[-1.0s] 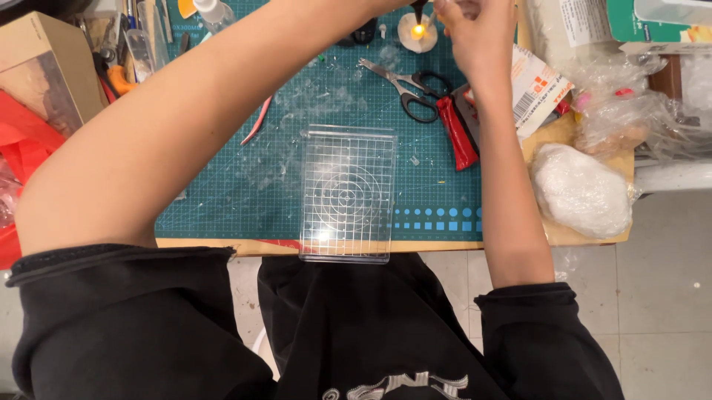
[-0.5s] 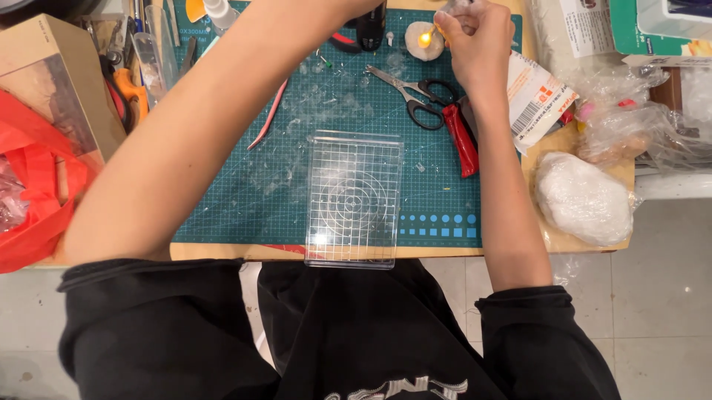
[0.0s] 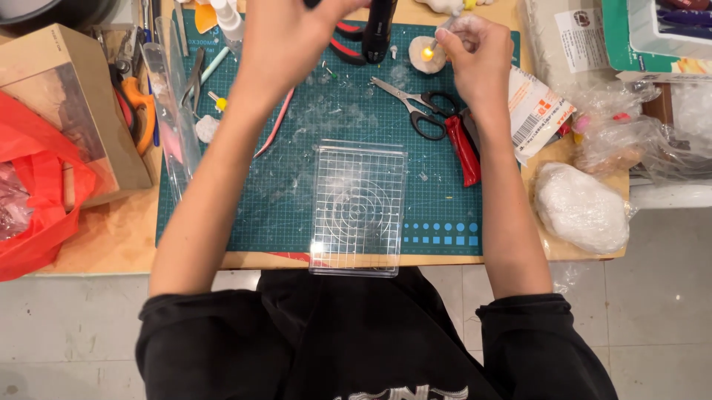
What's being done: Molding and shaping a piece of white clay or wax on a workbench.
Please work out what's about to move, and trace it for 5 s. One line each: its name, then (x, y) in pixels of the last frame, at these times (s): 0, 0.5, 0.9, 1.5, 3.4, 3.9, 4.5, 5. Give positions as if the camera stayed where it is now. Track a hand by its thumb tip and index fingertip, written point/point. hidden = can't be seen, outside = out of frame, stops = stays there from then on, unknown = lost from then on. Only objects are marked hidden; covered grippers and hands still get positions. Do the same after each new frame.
black resin bottle with nozzle: (313, 3) (325, 35) (317, 39) (328, 65) hidden hidden hidden hidden
black UV flashlight: (378, 29) (378, 29) (378, 29) (378, 29) (378, 29) (378, 29) (392, 6) (397, 13)
left hand: (358, 7)/outside (343, 38)/(328, 5) (338, 38)/outside (420, 19)/outside unknown
right hand: (439, 32)/(445, 37) (438, 34)/(441, 31) (437, 34)/(441, 30) (437, 36)/(439, 30) (435, 51)/(437, 42) stops

